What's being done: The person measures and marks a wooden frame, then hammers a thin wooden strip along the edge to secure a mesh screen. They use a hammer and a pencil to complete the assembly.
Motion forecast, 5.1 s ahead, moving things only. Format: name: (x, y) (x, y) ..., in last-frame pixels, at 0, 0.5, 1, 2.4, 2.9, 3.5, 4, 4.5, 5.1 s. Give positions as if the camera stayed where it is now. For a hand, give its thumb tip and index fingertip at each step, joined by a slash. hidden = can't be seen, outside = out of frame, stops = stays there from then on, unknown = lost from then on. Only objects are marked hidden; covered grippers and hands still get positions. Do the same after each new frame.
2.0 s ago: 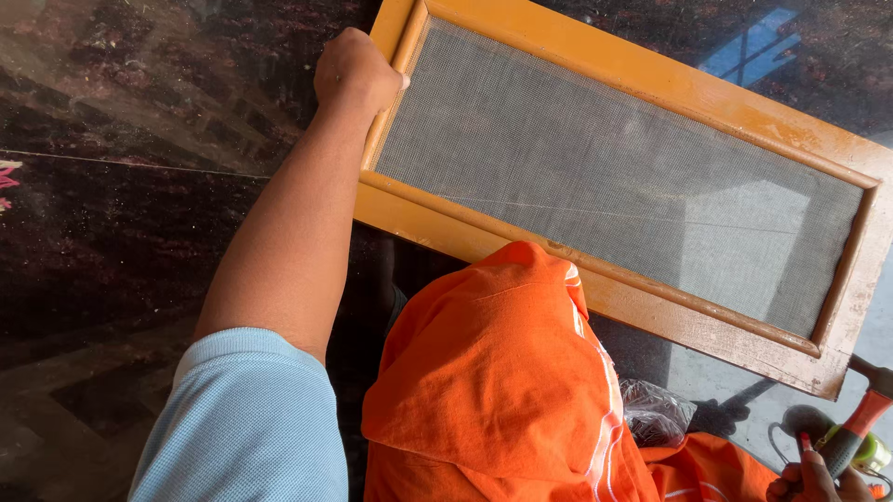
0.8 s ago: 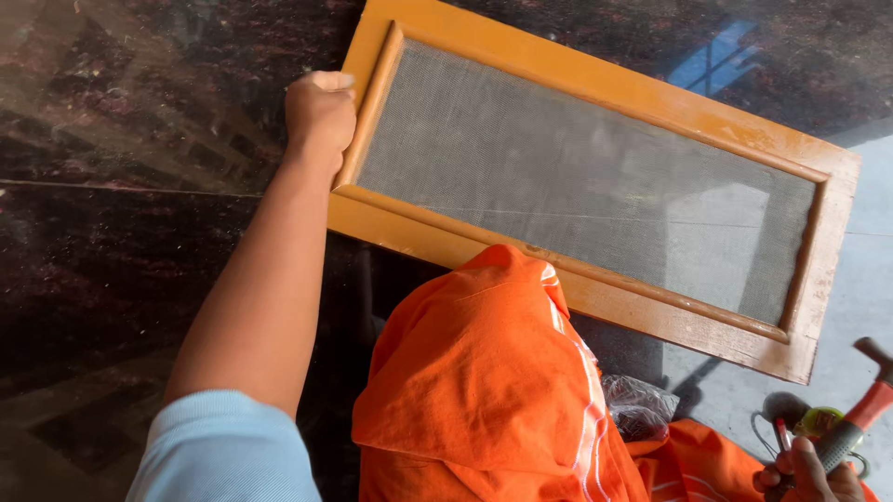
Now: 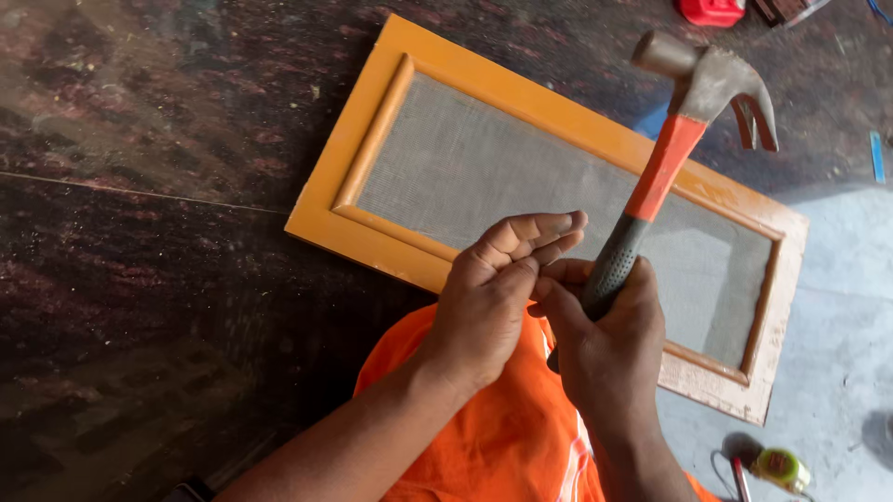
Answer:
claw hammer with orange and black handle: (659, 179) (649, 142) (630, 157) (435, 99) (460, 94) (541, 191) (540, 191) (487, 117) (458, 81)
small metal nail: hidden (528, 232) (401, 74) hidden hidden hidden hidden hidden hidden
left hand: (534, 266)/(571, 225) (524, 237)/(536, 234) (397, 75)/(398, 75) (397, 92)/(397, 87) (397, 89)/(397, 89) (411, 96)/(400, 76) (410, 95)/(401, 77) (409, 103)/(405, 86) (409, 109)/(355, 70)
right hand: (543, 277)/(577, 274) (540, 236)/(566, 233) (559, 253)/(574, 247) (467, 168)/(470, 110) (480, 168)/(485, 113) (548, 261)/(567, 217) (544, 259)/(565, 216) (509, 194)/(519, 143) (472, 161)/(484, 102)

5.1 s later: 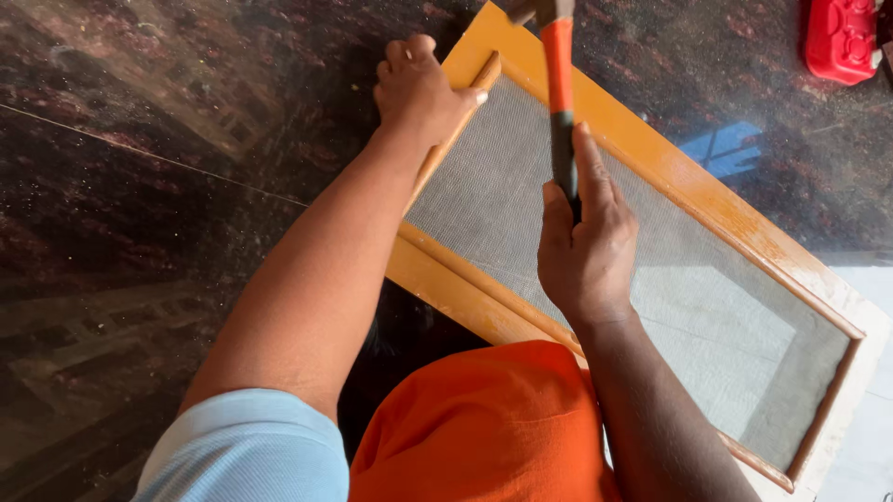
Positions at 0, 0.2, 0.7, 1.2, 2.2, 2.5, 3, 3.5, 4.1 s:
claw hammer with orange and black handle: (561, 95) (557, 103) (593, 87) (535, 120) (526, 129) (698, 273) outside outside outside
left hand: (476, 98)/(427, 40) (477, 91)/(428, 42) (485, 98)/(425, 49) (487, 101)/(426, 52) (427, 76)/(432, 47) (444, 69)/(429, 43) outside outside outside
right hand: (551, 187)/(585, 126) (547, 195)/(574, 140) (564, 189)/(592, 131) (553, 186)/(567, 118) (555, 193)/(571, 129) (661, 372)/(705, 321) outside outside outside

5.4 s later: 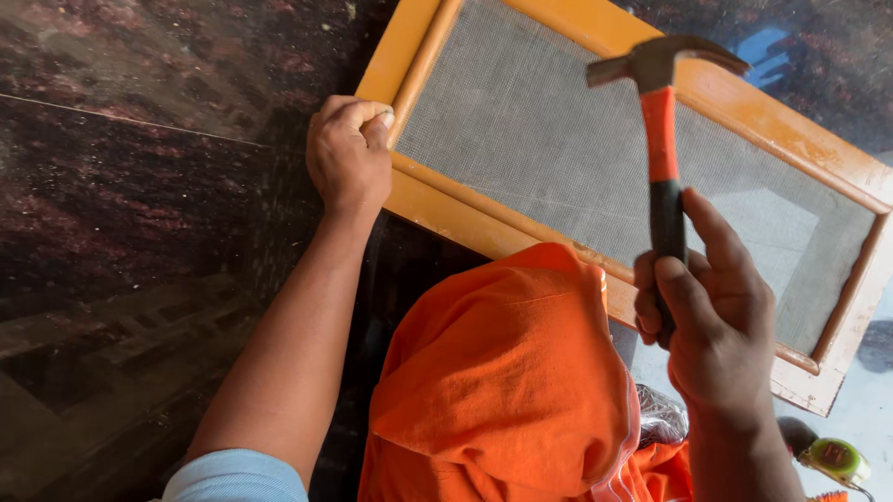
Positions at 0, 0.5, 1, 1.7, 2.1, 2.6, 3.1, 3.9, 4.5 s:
claw hammer with orange and black handle: (663, 165) (463, 122) (448, 119) (510, 132) (540, 146) (483, 104) (472, 107) (460, 120) (486, 88)
left hand: (384, 117)/(382, 114) (382, 117)/(377, 109) (383, 111)/(377, 103) (369, 121)/(358, 85) (383, 136)/(351, 86) (393, 140)/(343, 83) (395, 142)/(342, 87) (394, 147)/(326, 87) (397, 150)/(323, 97)
right hand: (671, 266)/(689, 195) (513, 200)/(502, 134) (495, 186)/(482, 120) (547, 214)/(544, 147) (569, 228)/(574, 165) (514, 177)/(514, 110) (509, 174)/(497, 111) (516, 179)/(496, 123) (523, 179)/(508, 125)

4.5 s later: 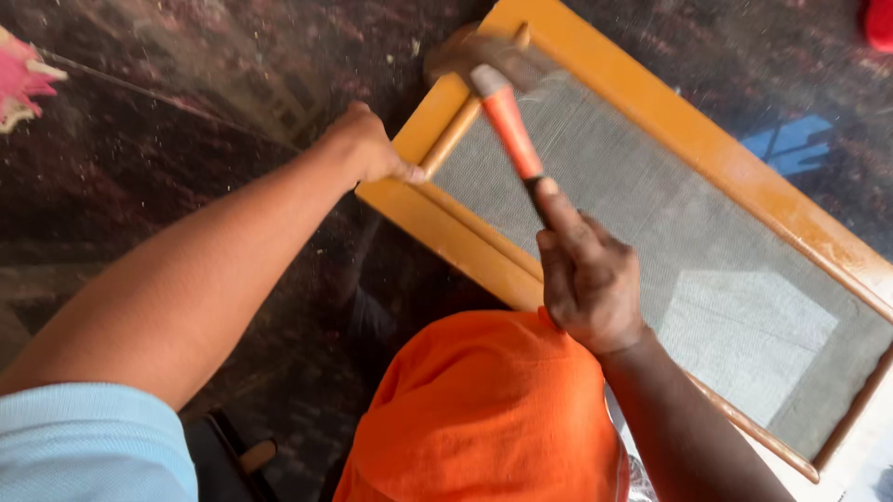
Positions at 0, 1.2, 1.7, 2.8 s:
claw hammer with orange and black handle: (520, 151) outside outside outside
wooden frame with mesh screen: (656, 244) (686, 318) (724, 343) (789, 380)
left hand: (420, 190)/(356, 127) (398, 185)/(378, 126) (428, 201)/(373, 143) (416, 132)/(360, 140)
right hand: (546, 247)/(541, 196) outside outside outside

